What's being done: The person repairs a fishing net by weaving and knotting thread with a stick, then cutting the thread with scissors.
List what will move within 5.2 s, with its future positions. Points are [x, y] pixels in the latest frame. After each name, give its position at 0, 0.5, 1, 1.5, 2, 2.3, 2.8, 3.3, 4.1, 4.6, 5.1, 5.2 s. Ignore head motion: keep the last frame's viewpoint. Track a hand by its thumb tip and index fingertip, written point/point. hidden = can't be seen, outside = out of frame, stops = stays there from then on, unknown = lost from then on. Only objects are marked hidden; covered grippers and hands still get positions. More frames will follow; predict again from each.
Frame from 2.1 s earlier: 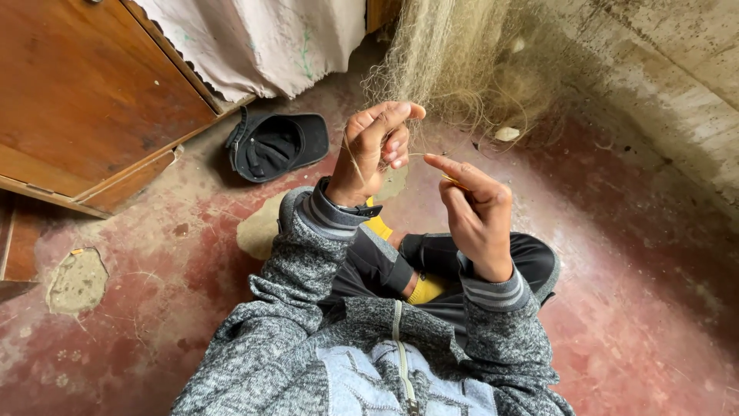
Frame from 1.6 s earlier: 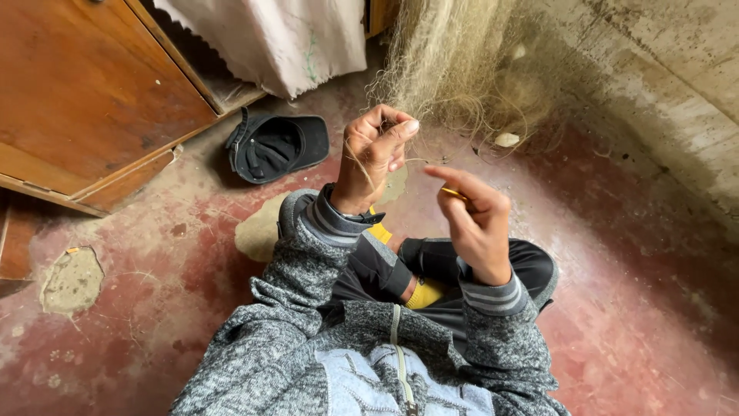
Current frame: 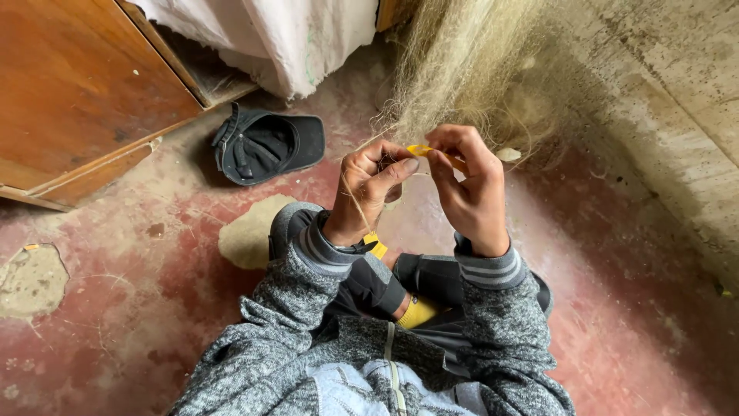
yellow netting needle: [439, 156] [468, 153] [438, 158] [437, 158] [433, 165] [444, 165] [442, 165] [426, 176] [495, 191] [440, 237] [429, 266] [435, 258]
pale fishing net: [462, 65] [466, 73] [467, 80] [466, 80] [461, 85] [464, 88] [463, 91] [464, 93] [468, 93] [470, 96] [481, 99] [483, 99]
left hand: [414, 163]/[414, 162] [423, 165]/[421, 163] [419, 170]/[412, 177] [415, 173]/[411, 175] [414, 174]/[410, 177] [418, 177]/[416, 174] [419, 179]/[415, 179] [417, 167]/[415, 163] [414, 170]/[411, 159] [422, 169]/[422, 162] [431, 176]/[428, 177] [432, 177]/[431, 177]
right hand: [432, 146]/[430, 143] [471, 149]/[465, 143] [454, 157]/[433, 154] [453, 156]/[433, 157] [445, 161]/[429, 163] [437, 161]/[427, 165] [428, 167]/[422, 161] [430, 191]/[433, 167] [470, 196]/[480, 178] [432, 234]/[418, 225] [417, 254]/[407, 255] [416, 251]/[406, 244]

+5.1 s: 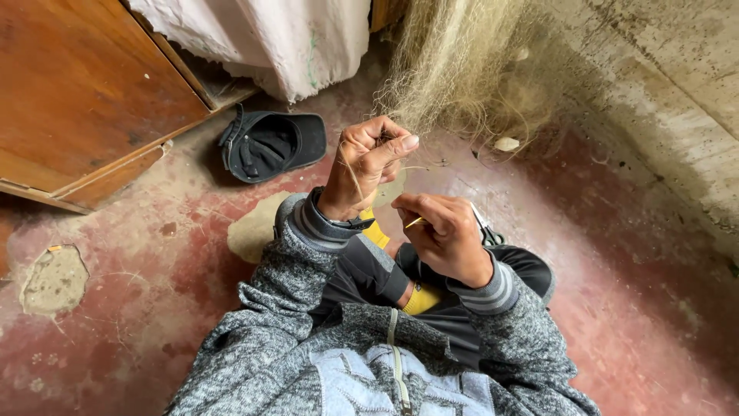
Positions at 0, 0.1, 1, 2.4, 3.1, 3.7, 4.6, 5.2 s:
yellow netting needle: [415, 222] [421, 215] [451, 163] [455, 159] [452, 150] [455, 148] [421, 166] [395, 180]
pale fishing net: [455, 62] [456, 62] [443, 66] [443, 74] [437, 70] [442, 70] [439, 68] [435, 67]
left hand: [414, 140]/[412, 142] [415, 140]/[415, 142] [322, 132]/[359, 106] [295, 198]/[377, 137] [288, 166]/[358, 148] [294, 176]/[372, 164] [294, 185]/[372, 174] [288, 182]/[365, 173]
right hand: [404, 212]/[393, 212] [403, 210]/[393, 203] [420, 169]/[416, 168] [422, 151]/[423, 135] [414, 151]/[429, 154] [420, 149]/[432, 151] [419, 143]/[406, 148] [407, 177]/[383, 169]

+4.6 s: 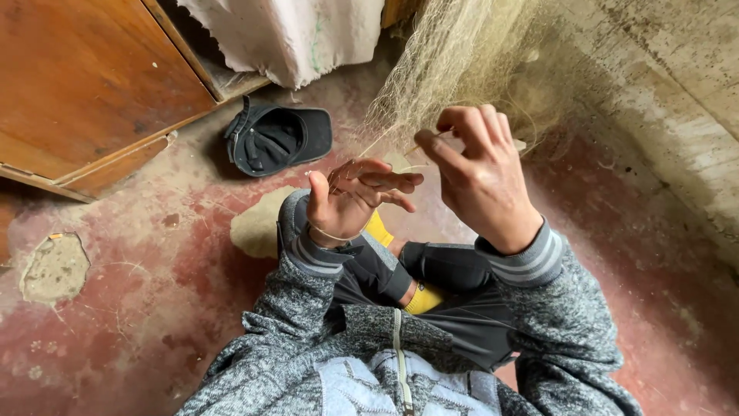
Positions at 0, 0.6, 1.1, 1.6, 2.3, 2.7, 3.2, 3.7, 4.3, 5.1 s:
yellow netting needle: [439, 161] [413, 175] [385, 230] [310, 371] [396, 242] [398, 179] [399, 148] [401, 143] [408, 153] [469, 155]
left hand: [308, 176]/[387, 168] [301, 174]/[380, 168] [351, 198]/[393, 168] [389, 194]/[402, 176] [361, 195]/[400, 145] [362, 143]/[374, 145] [369, 143]/[376, 141] [377, 146]/[385, 145] [381, 149]/[389, 154] [359, 162]/[367, 172]
right hand: [438, 138]/[424, 143] [425, 171]/[401, 163] [378, 234]/[381, 236] [343, 369]/[302, 344] [405, 248]/[386, 216] [435, 159]/[405, 150] [408, 148]/[401, 142] [408, 145]/[404, 137] [414, 148]/[407, 144] [438, 163]/[445, 150]

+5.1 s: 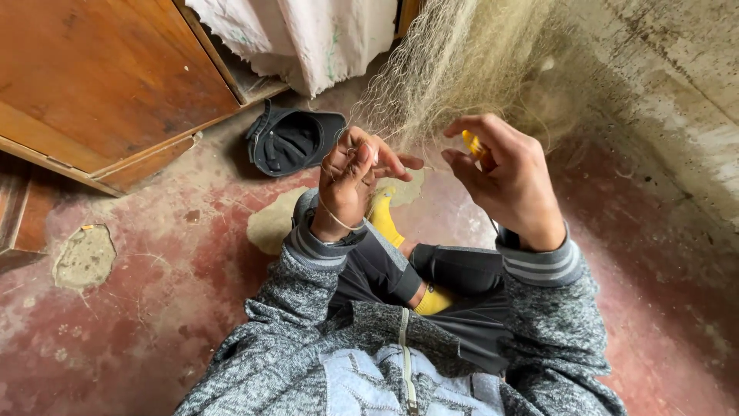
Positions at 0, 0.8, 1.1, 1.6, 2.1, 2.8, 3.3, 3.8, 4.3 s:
yellow netting needle: [472, 143] [432, 118] [441, 118] [436, 104] [444, 102] [477, 151] [320, 215] [322, 262] [352, 265]
pale fishing net: [473, 64] [450, 49] [445, 50] [441, 50] [456, 47] [480, 54] [491, 64] [492, 66] [485, 56]
left hand: [368, 148]/[375, 160] [354, 158]/[362, 163] [349, 161]/[357, 168] [357, 166]/[363, 175] [371, 168]/[375, 176] [392, 166]/[383, 165] [387, 146]/[392, 167] [386, 160]/[388, 161] [373, 155]/[371, 159]
right hand: [443, 151]/[449, 139] [432, 112]/[421, 109] [430, 110]/[427, 112] [422, 95]/[419, 97] [429, 92]/[427, 95] [444, 137]/[441, 139] [326, 190]/[321, 181] [328, 243]/[320, 231] [355, 247]/[343, 239]

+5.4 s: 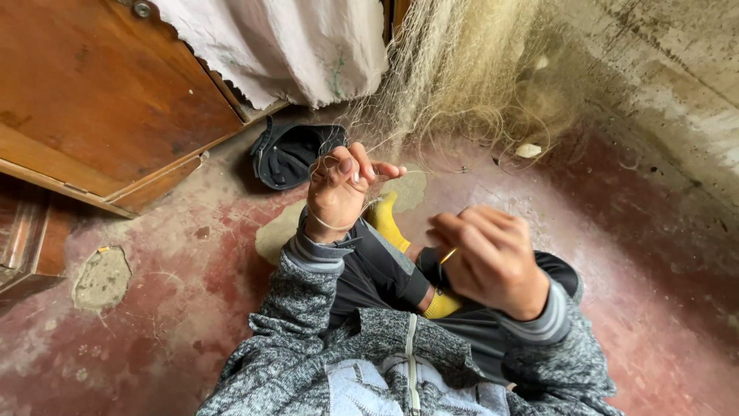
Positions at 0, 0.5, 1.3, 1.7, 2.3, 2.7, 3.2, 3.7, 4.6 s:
yellow netting needle: [448, 255] [467, 216] [256, 309] [224, 300] [463, 170] [313, 273] hidden hidden [417, 164]
left hand: [347, 161]/[353, 183] [343, 162]/[341, 189] [351, 162]/[369, 181] [370, 181]/[378, 188] [364, 170]/[371, 175] [381, 175]/[392, 184] [374, 179]/[391, 191] [368, 172]/[375, 176] [373, 165]/[381, 174]
right hand: [439, 235]/[424, 225] [459, 196]/[448, 198] [254, 281]/[259, 266] [225, 275]/[227, 261] [470, 177]/[453, 170] [327, 275]/[320, 261] [255, 290]/[250, 275] [412, 226]/[386, 213] [414, 163]/[406, 151]

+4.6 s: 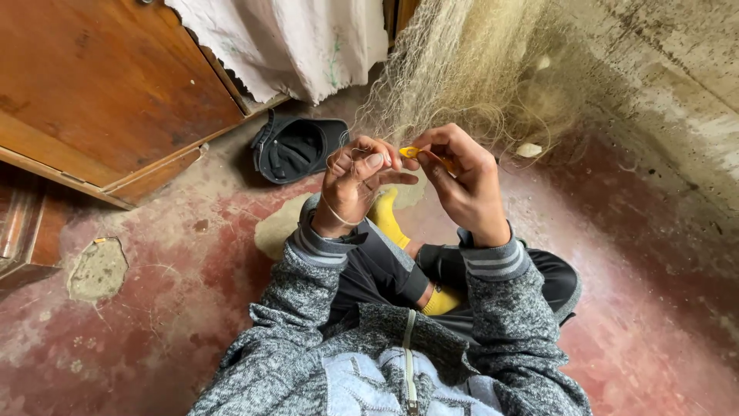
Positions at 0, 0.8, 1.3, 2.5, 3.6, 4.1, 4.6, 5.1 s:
yellow netting needle: [423, 155] [414, 154] [398, 172] [440, 147] [439, 113] [439, 120] [434, 131] [439, 142]
pale fishing net: [462, 66] [470, 66] [464, 65] [460, 68] [451, 62] [445, 60] [459, 66] [465, 71]
left hand: [379, 155]/[386, 165] [383, 156]/[393, 158] [387, 153]/[390, 156] [364, 151]/[370, 162] [363, 160]/[367, 174] [352, 156]/[356, 174] [345, 154]/[351, 167] [342, 156]/[356, 173]
right hand: [420, 155]/[412, 142] [421, 151]/[418, 137] [402, 161]/[392, 153] [424, 145]/[414, 145] [422, 109]/[410, 109] [423, 123]/[417, 120] [417, 138]/[415, 139] [421, 148]/[421, 149]

